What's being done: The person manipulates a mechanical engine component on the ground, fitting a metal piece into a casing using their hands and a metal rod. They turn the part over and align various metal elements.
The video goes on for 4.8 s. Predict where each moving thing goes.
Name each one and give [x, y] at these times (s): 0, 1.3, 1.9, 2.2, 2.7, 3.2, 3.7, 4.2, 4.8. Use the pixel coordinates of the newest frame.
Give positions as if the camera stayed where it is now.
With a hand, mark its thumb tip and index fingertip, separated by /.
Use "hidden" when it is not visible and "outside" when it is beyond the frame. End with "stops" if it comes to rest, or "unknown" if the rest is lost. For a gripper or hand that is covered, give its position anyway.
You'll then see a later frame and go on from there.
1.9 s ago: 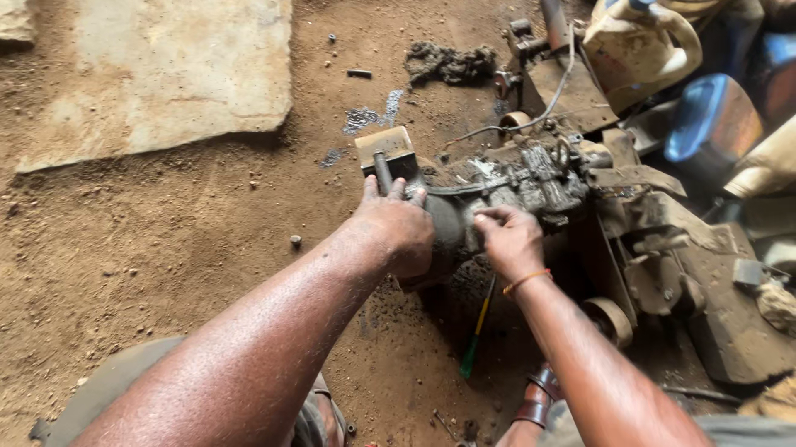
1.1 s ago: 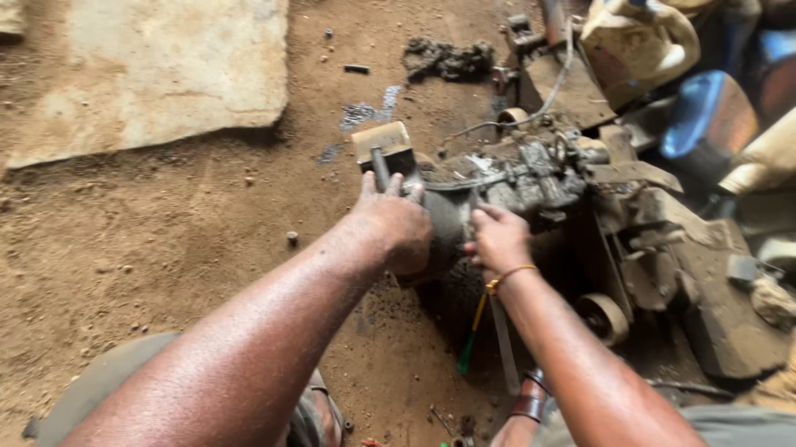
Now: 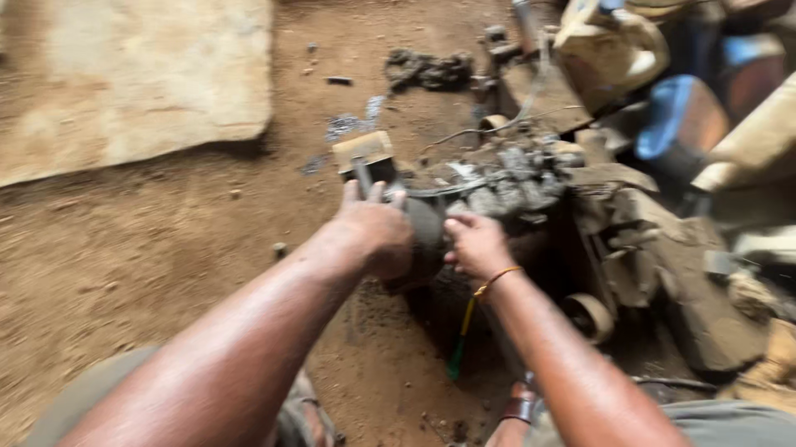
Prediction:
long flat metal scraper blade: [493, 320] hidden [552, 298] [536, 316] hidden hidden hidden hidden hidden
left hand: [398, 262]/[402, 238] [393, 252]/[405, 223] [386, 258]/[398, 230] [390, 256]/[395, 234] [398, 259]/[407, 231] [394, 257]/[400, 229] [390, 260]/[398, 228] [387, 254]/[399, 220] [380, 247]/[392, 227]
right hand: [457, 222]/[456, 218] [469, 220]/[467, 214] [515, 211]/[516, 210] [503, 220]/[505, 221] [525, 218]/[525, 216] [524, 214]/[524, 214] [506, 232]/[507, 229] [511, 228]/[512, 226] [477, 241]/[474, 237]

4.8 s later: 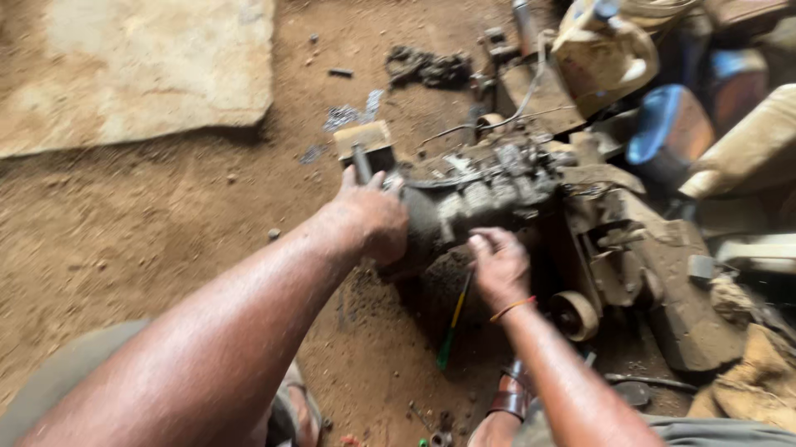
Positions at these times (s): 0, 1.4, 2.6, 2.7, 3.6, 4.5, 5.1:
long flat metal scraper blade: hidden [465, 362] hidden hidden [454, 359] [465, 333] hidden
left hand: [378, 238]/[391, 220] [370, 220]/[385, 176] [373, 224]/[384, 176] [371, 225]/[381, 177] [372, 224]/[384, 183] [377, 229]/[384, 186] [379, 226]/[380, 210]
right hand: [473, 239]/[470, 236] [449, 264]/[453, 256] [437, 253]/[439, 248] [441, 251]/[442, 247] [443, 253]/[443, 251] [448, 241]/[448, 237] [438, 253]/[438, 249]

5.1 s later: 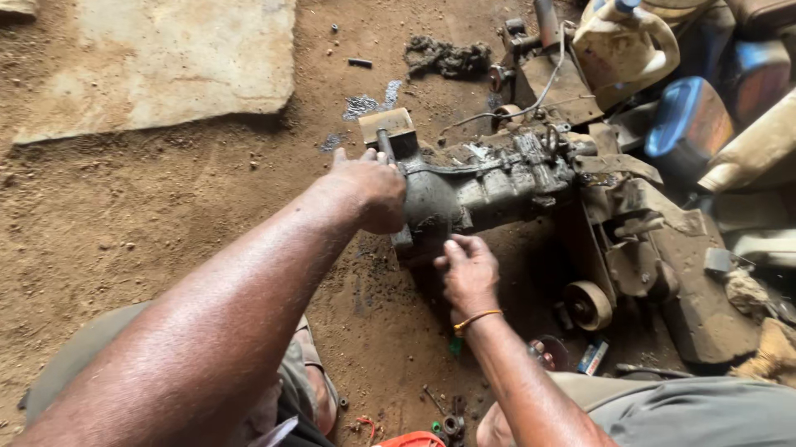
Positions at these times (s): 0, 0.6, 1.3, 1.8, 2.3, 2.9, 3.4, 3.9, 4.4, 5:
left hand: [386, 215]/[387, 200] [389, 213]/[393, 180] [388, 212]/[394, 175] [385, 216]/[386, 209] [389, 211]/[390, 201] [392, 215]/[387, 213] [393, 216]/[395, 196] [399, 220]/[396, 207] [394, 220]/[395, 203] [401, 226]/[401, 194]
right hand: [445, 245]/[444, 241] [449, 242]/[450, 237] [449, 245]/[449, 240] [476, 212]/[473, 210] [465, 217]/[468, 208] [488, 232]/[489, 203] [496, 221]/[500, 201] [460, 201]/[456, 185] [489, 193]/[491, 176] [466, 198]/[463, 174]

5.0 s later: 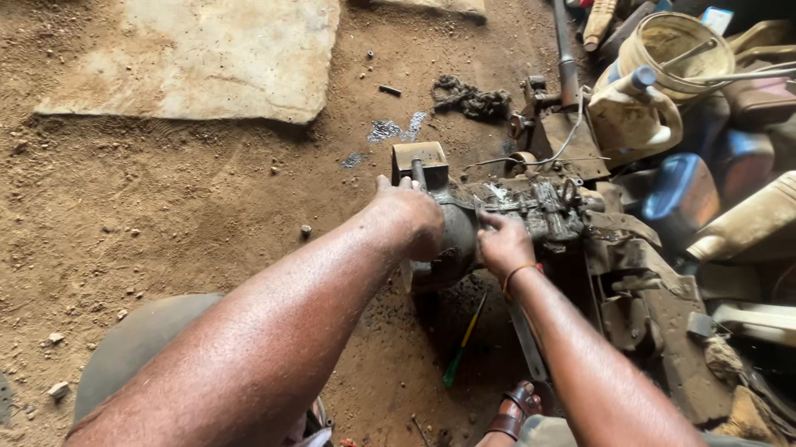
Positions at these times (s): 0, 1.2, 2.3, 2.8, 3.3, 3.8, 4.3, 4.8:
long flat metal scraper blade: [512, 304] [506, 304] hidden [523, 273] [544, 250] [569, 224] [564, 240] [545, 314]
left hand: [430, 247]/[429, 217] [433, 247]/[429, 221] [434, 253]/[435, 219] [421, 249]/[417, 233] [419, 250]/[420, 233] [416, 257]/[420, 220] [420, 257]/[421, 229] [414, 255]/[413, 232]
right hand: [480, 230]/[479, 208] [448, 223]/[445, 205] [473, 216]/[468, 204] [487, 233]/[489, 213] [481, 206]/[452, 192] [470, 203]/[456, 196] [504, 203]/[483, 189] [508, 242]/[507, 227]

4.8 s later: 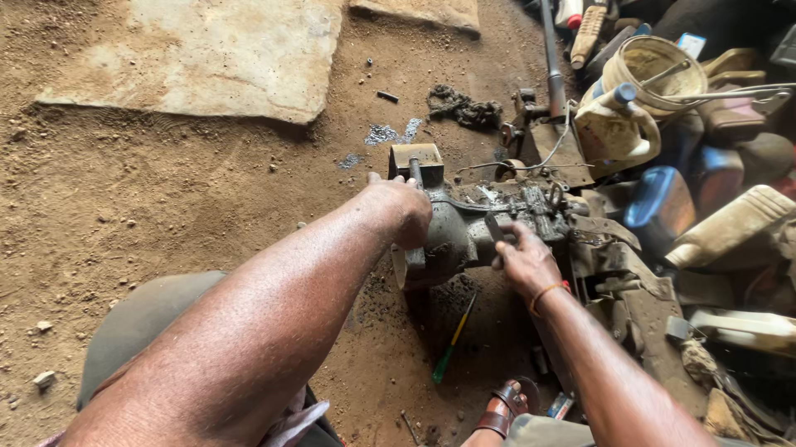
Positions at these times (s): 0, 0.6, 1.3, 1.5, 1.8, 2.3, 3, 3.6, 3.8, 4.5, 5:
long flat metal scraper blade: [535, 317] [555, 326] [579, 338] [574, 330] [576, 333] [579, 339] [564, 346] hidden hidden hidden [471, 359]
left hand: [411, 254]/[410, 233] [412, 247]/[408, 236] [411, 239]/[406, 227] [414, 235]/[409, 229] [414, 234]/[410, 225] [411, 235]/[410, 227] [421, 235]/[421, 225] [415, 232]/[414, 224] [416, 227]/[413, 221] [416, 231]/[409, 232] [422, 230]/[416, 229]
right hand: [501, 245]/[500, 231] [493, 245]/[488, 229] [504, 266]/[498, 241] [502, 263]/[485, 237] [510, 277]/[490, 253] [508, 276]/[496, 252] [494, 280]/[483, 251] [498, 290]/[488, 259] [493, 273]/[483, 248] [482, 273]/[481, 242] [455, 283]/[461, 256]

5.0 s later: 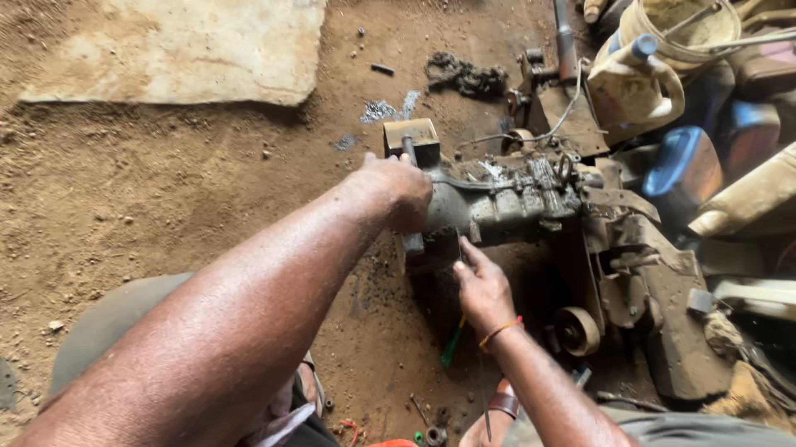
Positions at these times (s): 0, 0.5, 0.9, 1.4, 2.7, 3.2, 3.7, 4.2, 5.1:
left hand: [416, 214]/[412, 213] [414, 215]/[411, 212] [415, 215]/[411, 204] [407, 217]/[409, 203] [410, 211]/[410, 203] [407, 213]/[410, 200] [410, 213]/[411, 206] [407, 206]/[416, 197] [416, 212]/[416, 198]
right hand: [458, 265]/[464, 237] [461, 263]/[462, 245] [467, 261]/[468, 244] [466, 249]/[466, 232] [464, 258]/[464, 243] [466, 253]/[466, 238] [466, 251]/[467, 236] [466, 252]/[469, 237] [459, 267]/[462, 252]

